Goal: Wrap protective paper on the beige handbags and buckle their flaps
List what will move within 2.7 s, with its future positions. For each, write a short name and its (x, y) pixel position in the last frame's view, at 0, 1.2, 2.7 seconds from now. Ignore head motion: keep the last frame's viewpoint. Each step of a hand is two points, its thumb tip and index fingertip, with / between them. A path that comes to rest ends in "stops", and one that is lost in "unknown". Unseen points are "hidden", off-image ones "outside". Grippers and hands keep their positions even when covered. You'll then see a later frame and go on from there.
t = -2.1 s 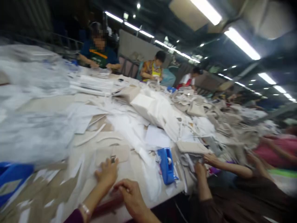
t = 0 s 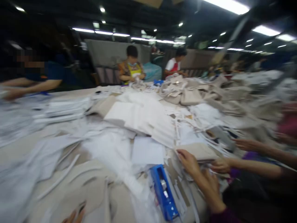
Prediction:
right hand: (179, 155)/(175, 151) outside outside/(82, 213)

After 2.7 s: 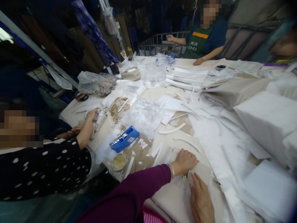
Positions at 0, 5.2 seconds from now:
beige handbag with metal buckle: (182, 191) (196, 180)

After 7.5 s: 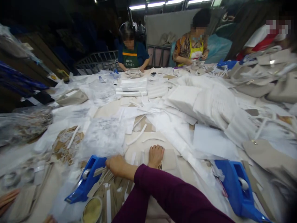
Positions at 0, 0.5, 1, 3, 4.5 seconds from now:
beige handbag with metal buckle: (165, 170) (166, 185) (164, 187) (163, 191) (162, 189)
beige hang tag with thin strap: (107, 168) (179, 149) (173, 155) (165, 167) (154, 143)
left hand: (163, 150)/(162, 151) (159, 149)/(161, 146) (162, 150)/(157, 147) (156, 139)/(155, 139) (151, 136)/(151, 140)
right hand: (110, 166)/(110, 166) (176, 147)/(179, 140) (170, 149)/(168, 144) (161, 159)/(161, 155) (154, 142)/(156, 144)

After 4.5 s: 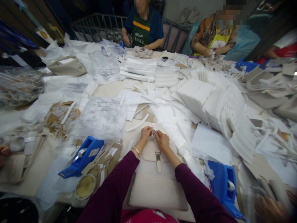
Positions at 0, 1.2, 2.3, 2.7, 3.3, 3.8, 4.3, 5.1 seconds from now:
beige handbag with metal buckle: (157, 178) (158, 175) (157, 174) (158, 175) (157, 173) (157, 171) (158, 173) (158, 173)
beige hang tag with thin strap: (155, 134) (152, 133) (149, 134) (148, 133) (147, 133) (148, 134) (154, 127) (163, 126)
left hand: (154, 128)/(152, 131) (150, 131)/(149, 130) (147, 131)/(147, 129) (145, 131)/(146, 130) (145, 132)/(147, 131) (143, 129)/(145, 127) (150, 130)/(152, 130) (158, 135)/(157, 139)
right hand: (156, 133)/(156, 135) (155, 131)/(152, 130) (151, 132)/(151, 132) (150, 133)/(150, 132) (149, 132)/(149, 132) (153, 135)/(151, 136) (153, 129)/(155, 133) (162, 126)/(160, 128)

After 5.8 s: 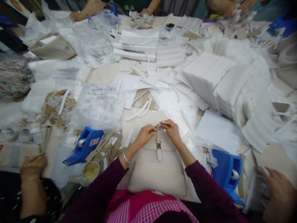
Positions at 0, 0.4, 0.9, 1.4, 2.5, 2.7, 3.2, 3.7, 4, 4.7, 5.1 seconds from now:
left hand: (155, 133)/(157, 133) (156, 149)/(159, 147) (156, 145)/(158, 147) (159, 145)/(159, 146) (155, 146)/(155, 148) (157, 147)/(155, 147) (157, 148)/(156, 149) (158, 149)/(158, 151) (159, 151)/(159, 151) (139, 159)/(137, 159) (112, 205)/(112, 203)
right hand: (162, 125)/(160, 124) (166, 142)/(165, 144) (162, 160)/(157, 159) (163, 160)/(158, 159) (164, 168)/(158, 162) (164, 168)/(159, 163) (165, 169)/(159, 160) (166, 169)/(159, 160) (166, 168)/(159, 160) (167, 168)/(159, 161) (164, 171)/(157, 164)

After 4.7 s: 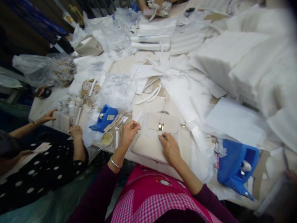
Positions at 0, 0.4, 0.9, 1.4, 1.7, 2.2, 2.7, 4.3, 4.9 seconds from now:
beige handbag with metal buckle: (157, 141) (160, 138) (158, 139) (155, 139) (158, 138) (158, 137) (159, 135) hidden hidden
beige hang tag with thin strap: (165, 110) (165, 110) (165, 110) (165, 110) (165, 110) (165, 110) (166, 100) hidden hidden
left hand: (140, 127)/(139, 127) (120, 165)/(120, 164) (120, 177)/(121, 173) (113, 154)/(114, 154) (147, 121)/(149, 115) (162, 109)/(163, 106) (160, 108)/(163, 106) unknown
right hand: (166, 143)/(160, 136) (163, 144)/(158, 138) (161, 145)/(158, 139) (165, 143)/(158, 136) (164, 143)/(158, 135) (163, 143)/(157, 135) (163, 101)/(165, 102) unknown

